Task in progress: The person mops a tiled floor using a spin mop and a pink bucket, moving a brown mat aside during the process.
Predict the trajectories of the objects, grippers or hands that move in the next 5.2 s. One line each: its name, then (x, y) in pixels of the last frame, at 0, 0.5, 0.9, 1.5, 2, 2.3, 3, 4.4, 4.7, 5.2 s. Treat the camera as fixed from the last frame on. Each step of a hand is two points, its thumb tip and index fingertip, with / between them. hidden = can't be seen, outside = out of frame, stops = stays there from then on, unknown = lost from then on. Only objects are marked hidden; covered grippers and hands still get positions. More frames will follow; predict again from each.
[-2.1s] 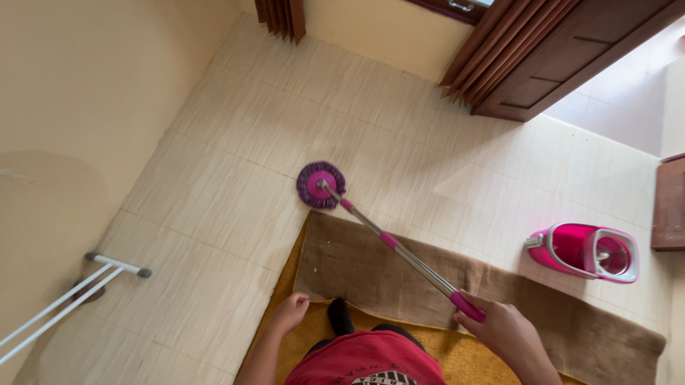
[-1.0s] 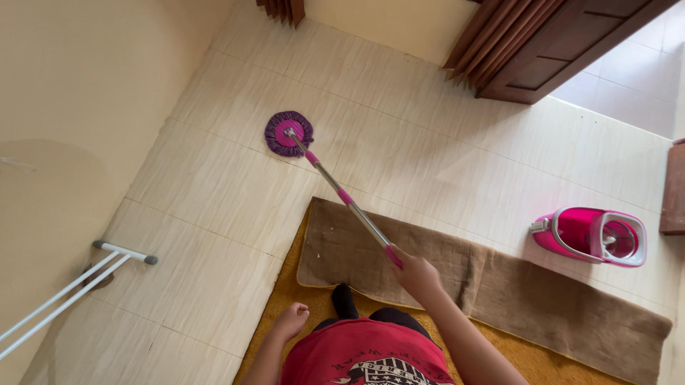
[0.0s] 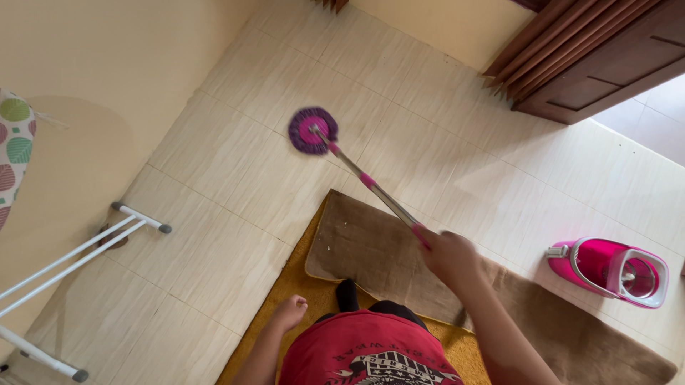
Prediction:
pink spin mop with purple head: (367, 181) (364, 184) (408, 240) (366, 212) (402, 260) (444, 299) (442, 249) (391, 210) (373, 217) (363, 289)
left hand: (306, 305)/(305, 303) (312, 300)/(309, 296) (315, 302)/(313, 298) (349, 289)/(343, 269) (422, 309)/(413, 268) (476, 376)/(465, 319) (443, 358)/(438, 356) (393, 276)/(390, 284) (362, 289)/(364, 296) outside/(316, 364)
right hand: (424, 243)/(416, 226) (419, 255)/(410, 236) (488, 326)/(498, 307) (418, 284)/(410, 264) (451, 349)/(450, 322) outside (454, 338)/(458, 310) (389, 332)/(398, 300) (436, 371)/(435, 347) outside/(464, 372)

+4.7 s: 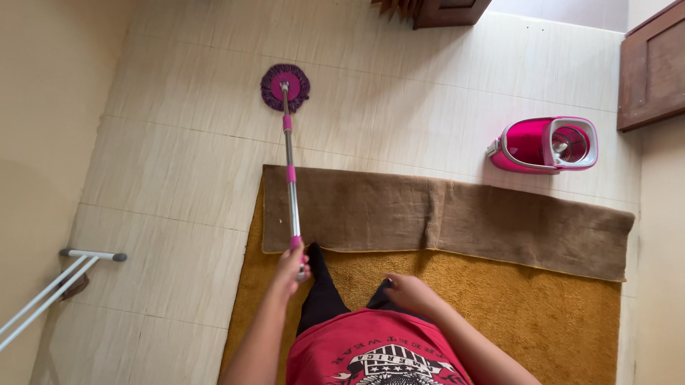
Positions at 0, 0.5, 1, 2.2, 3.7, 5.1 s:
pink spin mop with purple head: (290, 173) (290, 239) (282, 187) (221, 251) (278, 190) (322, 210)
left hand: (300, 242)/(307, 249) (271, 333)/(266, 320) (283, 250)/(284, 245) (182, 346)/(174, 307) (258, 278)/(247, 242) (316, 305)/(297, 280)
right hand: (386, 291)/(385, 272) (424, 304)/(424, 287) (418, 317)/(420, 300) (309, 340)/(315, 322) (381, 301)/(385, 286) (419, 279)/(421, 267)

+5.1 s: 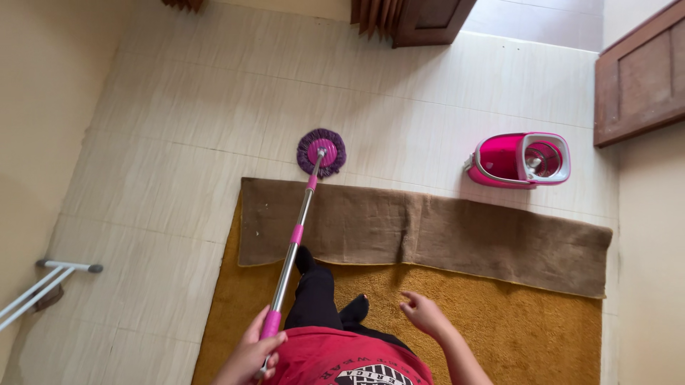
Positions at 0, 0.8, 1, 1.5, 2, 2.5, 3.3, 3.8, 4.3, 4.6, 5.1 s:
pink spin mop with purple head: (296, 234) (301, 130) (288, 138) (270, 155) (314, 53) (336, 30) (315, 199) (326, 108) (329, 46) (325, 80) (298, 202)
left hand: (286, 336)/(269, 307) (300, 204)/(289, 185) (277, 215)/(267, 195) (233, 229)/(241, 221) (302, 111)/(302, 113) (341, 84)/(339, 86) (294, 284)/(294, 279) (316, 173)/(317, 175) (326, 100)/(327, 102) (319, 140)/(316, 136) (267, 284)/(260, 269)
right hand: (398, 305)/(401, 292) (361, 267)/(368, 257) (346, 264)/(354, 253) (347, 227)/(351, 216) (388, 159)/(388, 153) (410, 150)/(411, 146) (394, 245)/(393, 233) (394, 216)/(396, 206) (405, 177)/(408, 170) (399, 193)/(401, 185) (384, 242)/(385, 230)

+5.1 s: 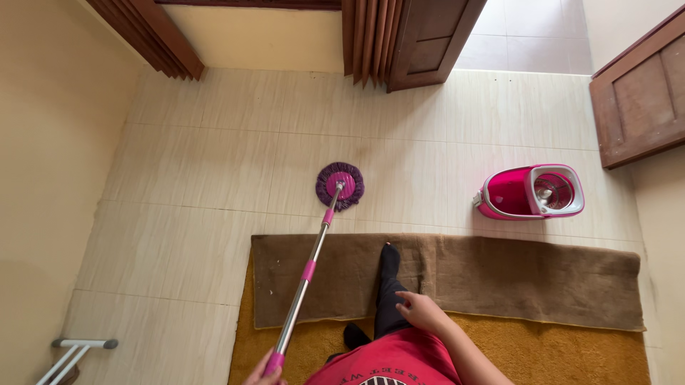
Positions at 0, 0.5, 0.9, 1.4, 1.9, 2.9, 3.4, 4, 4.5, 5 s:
pink spin mop with purple head: (308, 271) (323, 198) (337, 107) (330, 152) (335, 254) (329, 130) (341, 206) (349, 208) (346, 130) (356, 134)
left hand: (283, 363)/(275, 344) (311, 267)/(315, 260) (343, 156)/(342, 155) (332, 209)/(333, 208) (324, 346)/(323, 329) (336, 185)/(335, 181) (360, 276)/(354, 267) (380, 279)/(379, 275) (349, 196)/(353, 193) (329, 269)/(326, 267)
right hand: (397, 306)/(397, 291) (402, 283)/(403, 272) (415, 245)/(418, 238) (415, 266)/(417, 256) (423, 310)/(423, 297) (412, 238)/(414, 229) (384, 293)/(386, 274) (366, 301)/(378, 266) (371, 193)/(371, 179) (392, 198)/(392, 178)

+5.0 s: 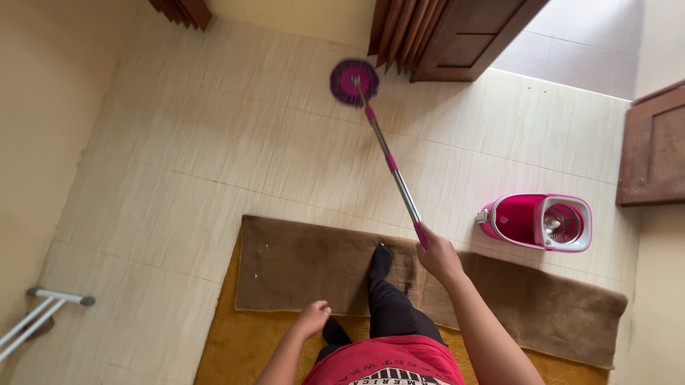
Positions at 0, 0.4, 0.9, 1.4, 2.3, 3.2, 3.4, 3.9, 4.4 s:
pink spin mop with purple head: (391, 163) (413, 292) (427, 297) (451, 276) (519, 313) (502, 311) (514, 323) (484, 288) (383, 214)
left hand: (334, 305)/(329, 298) (322, 345)/(318, 331) outside/(323, 383) outside/(373, 384) (448, 377)/(442, 367) (442, 368)/(434, 358) (449, 364)/(441, 354) (436, 360)/(429, 351) (393, 334)/(387, 327)
right hand: (419, 246)/(422, 221) outside/(467, 376) outside/(473, 365) (501, 365)/(495, 333) outside/(603, 372) outside/(596, 365) outside/(628, 384) (581, 362)/(567, 332) (450, 270)/(443, 250)

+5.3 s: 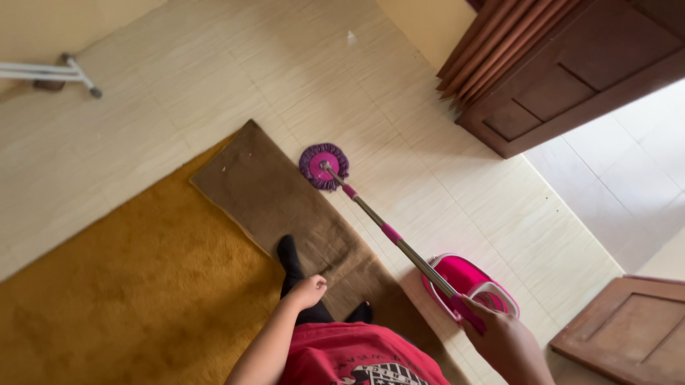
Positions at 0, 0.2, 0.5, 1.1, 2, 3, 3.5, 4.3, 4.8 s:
pink spin mop with purple head: (391, 233) (390, 225) (373, 187) (351, 170) (387, 204) (394, 210) (429, 234) (348, 176) (417, 243)
left hand: (326, 286)/(324, 280) (330, 296)/(328, 290) (320, 306)/(317, 301) (306, 286)/(304, 282) (324, 284)/(321, 280) (332, 277)/(331, 272) (350, 282)/(348, 277) (295, 258)/(296, 255) (348, 266)/(351, 261)
right hand: (462, 318)/(456, 295) (459, 302)/(456, 283) (428, 251)/(426, 232) (397, 235)/(395, 215) (456, 274)/(452, 257) (461, 288)/(457, 267) (502, 316)/(500, 298) (382, 247)/(381, 230) (484, 336)/(484, 306)

